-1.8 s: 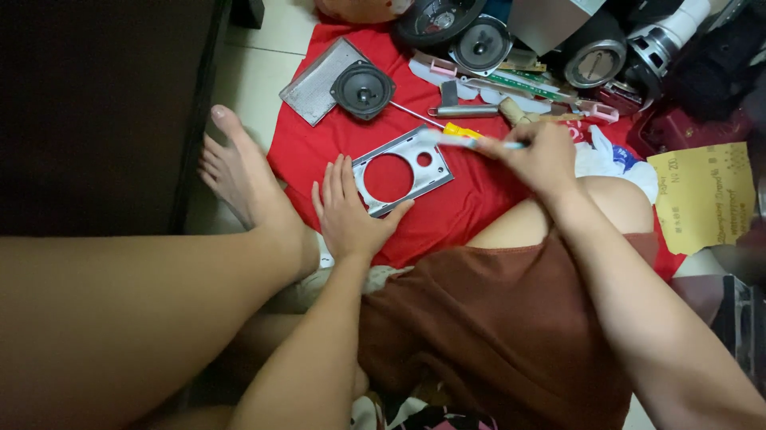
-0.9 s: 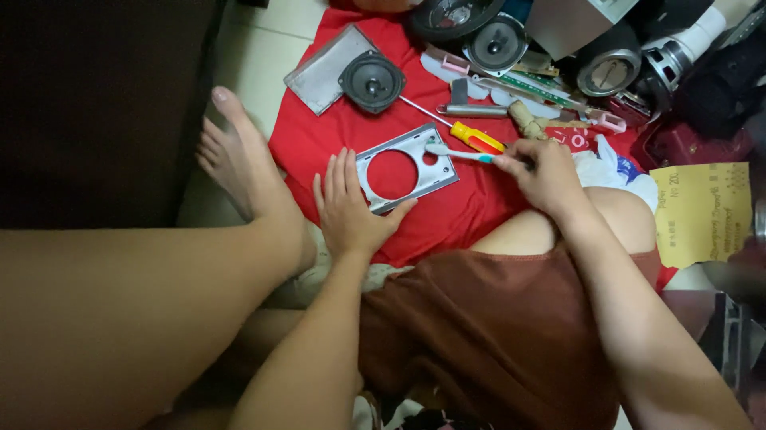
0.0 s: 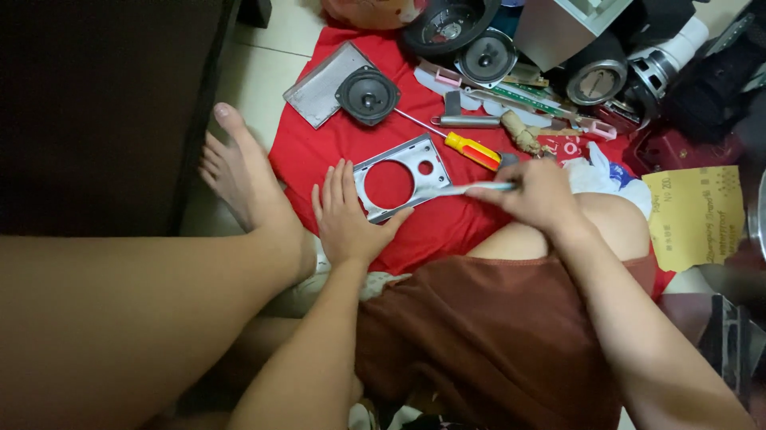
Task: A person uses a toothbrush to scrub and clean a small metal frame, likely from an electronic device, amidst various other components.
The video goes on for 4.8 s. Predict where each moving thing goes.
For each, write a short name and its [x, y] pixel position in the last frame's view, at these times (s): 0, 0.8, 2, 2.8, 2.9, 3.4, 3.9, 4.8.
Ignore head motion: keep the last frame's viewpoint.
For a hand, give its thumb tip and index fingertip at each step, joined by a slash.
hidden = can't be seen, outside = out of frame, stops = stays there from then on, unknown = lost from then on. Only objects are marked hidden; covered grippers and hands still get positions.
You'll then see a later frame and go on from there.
white and teal toothbrush: [476, 188] [498, 158] [484, 174] [477, 195] [486, 183] [492, 197] [484, 180] [477, 195]
metal frame with two round holes: [400, 178] [404, 178] [396, 183] [398, 184] [399, 181] [417, 191] [414, 191] [408, 185]
left hand: [409, 211]/[351, 161] [411, 207]/[355, 161] [406, 214]/[347, 168] [396, 233]/[353, 167] [392, 227]/[355, 158] [374, 209]/[379, 144] [408, 205]/[373, 225] [373, 172]/[379, 179]
right hand: [475, 192]/[494, 194] [501, 162]/[520, 174] [481, 178]/[489, 174] [470, 201]/[487, 197] [474, 192]/[493, 189] [480, 203]/[493, 195] [484, 185]/[498, 185] [477, 200]/[488, 190]

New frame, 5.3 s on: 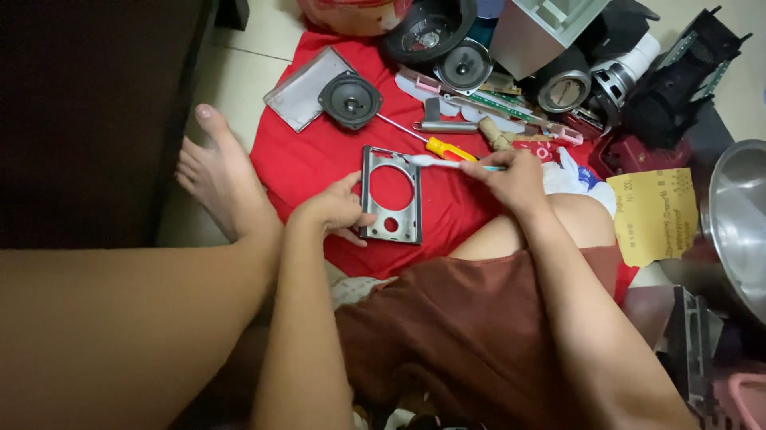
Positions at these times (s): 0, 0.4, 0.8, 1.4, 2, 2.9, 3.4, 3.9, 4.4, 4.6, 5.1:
white and teal toothbrush: [462, 165] [443, 165] [448, 154] [443, 156] [441, 153] [451, 153] [445, 157] [440, 162] [443, 162] [450, 158] [442, 159]
metal frame with two round holes: [391, 196] [412, 195] [413, 191] stops
left hand: [370, 218]/[357, 176] [392, 217]/[379, 187] [394, 216]/[380, 191] [392, 223]/[379, 189] [388, 207]/[376, 186] stops
right hand: [465, 167]/[478, 168] [448, 166]/[460, 170] [455, 155]/[468, 163] [450, 159]/[463, 167] [450, 153]/[465, 159] [459, 155]/[474, 164] [455, 157]/[470, 166] [449, 166]/[462, 172] [452, 163]/[466, 169] [459, 162]/[474, 169] [451, 160]/[465, 167]

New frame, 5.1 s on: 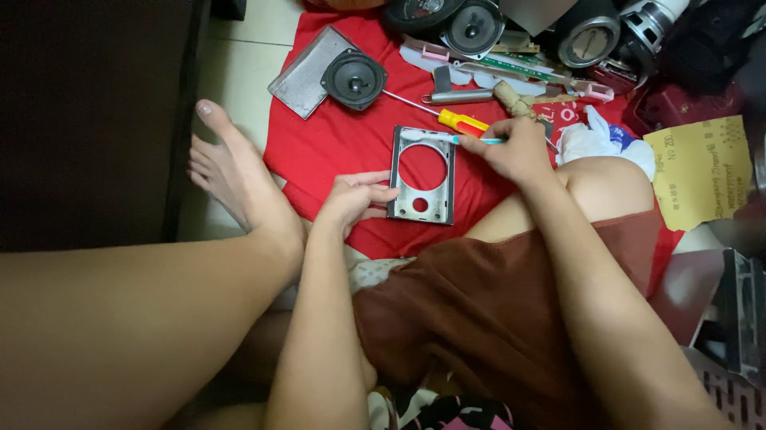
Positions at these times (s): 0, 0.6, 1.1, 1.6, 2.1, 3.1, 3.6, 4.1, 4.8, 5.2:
white and teal toothbrush: [456, 140] [460, 135] [455, 137] [451, 137] [447, 140] [446, 140] [442, 143] [437, 149] [451, 139] [477, 128]
metal frame with two round holes: [421, 176] [421, 174] [421, 173] [420, 173] [418, 172] [420, 174] [419, 173] [419, 173] [421, 173] [402, 172]
left hand: [398, 196]/[389, 175] [398, 194]/[386, 173] [397, 193]/[387, 173] [397, 194]/[385, 173] [396, 193]/[385, 174] [396, 194]/[386, 173] [398, 193]/[385, 174] [397, 192]/[385, 173] [398, 193]/[386, 173] [378, 166]/[374, 163]
right hand: [466, 140]/[482, 146] [470, 136]/[485, 142] [466, 138]/[482, 139] [462, 137]/[478, 139] [458, 144]/[472, 142] [456, 144]/[471, 143] [454, 145]/[469, 146] [448, 151]/[466, 151] [461, 138]/[481, 142] [491, 131]/[494, 124]

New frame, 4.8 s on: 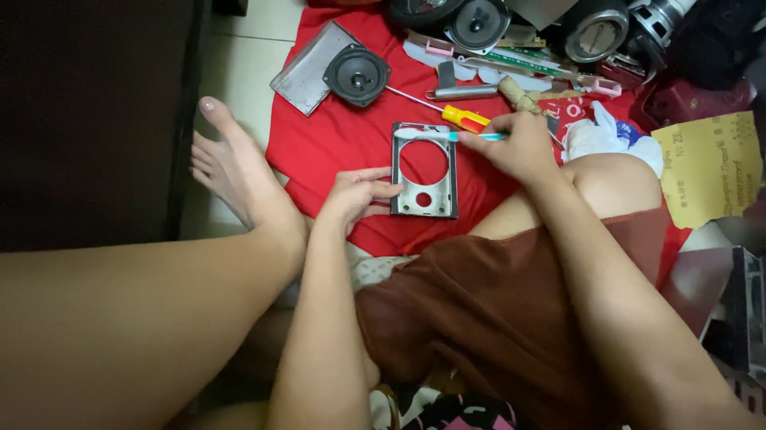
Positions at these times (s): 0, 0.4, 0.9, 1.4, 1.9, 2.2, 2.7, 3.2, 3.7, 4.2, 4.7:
white and teal toothbrush: [454, 136] [481, 125] [484, 105] [468, 143] [473, 141] [469, 146] [465, 170] [471, 150] [466, 151] [460, 166] [453, 183]
metal frame with two round holes: [424, 171] [405, 170] [392, 168] stops
left hand: [401, 191]/[389, 171] [381, 164]/[377, 161] [364, 165]/[360, 169] [360, 167]/[358, 171] stops
right hand: [464, 136]/[484, 140] [495, 128]/[497, 121] [492, 110]/[500, 124] [466, 142]/[488, 159] [470, 142]/[495, 170] [466, 146]/[493, 169] [466, 174]/[488, 186] [472, 154]/[488, 167] [465, 154]/[482, 165] [459, 168]/[474, 176] [457, 187]/[469, 189]

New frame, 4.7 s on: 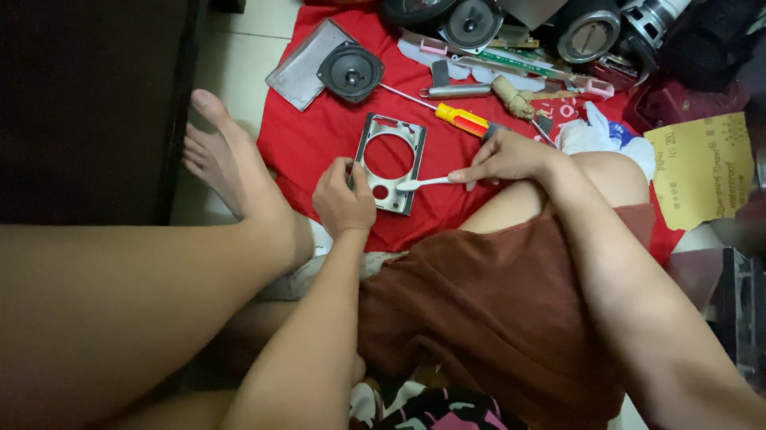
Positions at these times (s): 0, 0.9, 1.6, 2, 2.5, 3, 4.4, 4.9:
white and teal toothbrush: [452, 179] [455, 168] [451, 177] [445, 182] [438, 180] [441, 174] [434, 182] [430, 185]

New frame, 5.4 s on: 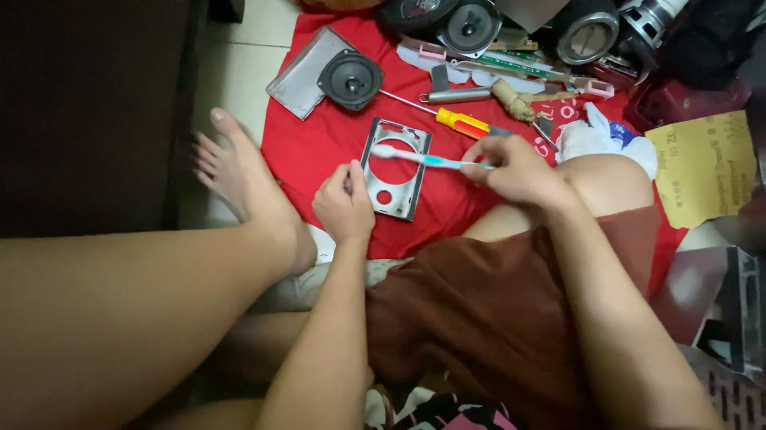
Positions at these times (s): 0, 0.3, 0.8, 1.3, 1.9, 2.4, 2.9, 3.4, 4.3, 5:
white and teal toothbrush: [434, 161] [437, 164] [436, 168] [433, 162] [438, 154] [436, 153] [441, 151] [437, 167] [454, 120] [444, 116]
left hand: [353, 163]/[359, 179] [346, 159]/[361, 177] [344, 162]/[362, 175] [343, 164]/[364, 177] [348, 167]/[363, 183] [362, 166]/[363, 185] [361, 166]/[363, 186] [362, 166]/[361, 192] stops
right hand: [468, 173]/[467, 166] [456, 160]/[462, 148] [457, 135]/[459, 151] [452, 141]/[452, 144] [462, 136]/[462, 139] [458, 131]/[458, 139] [467, 127]/[464, 135] [458, 141]/[462, 150] [488, 106]/[481, 110] [477, 117]/[472, 111]

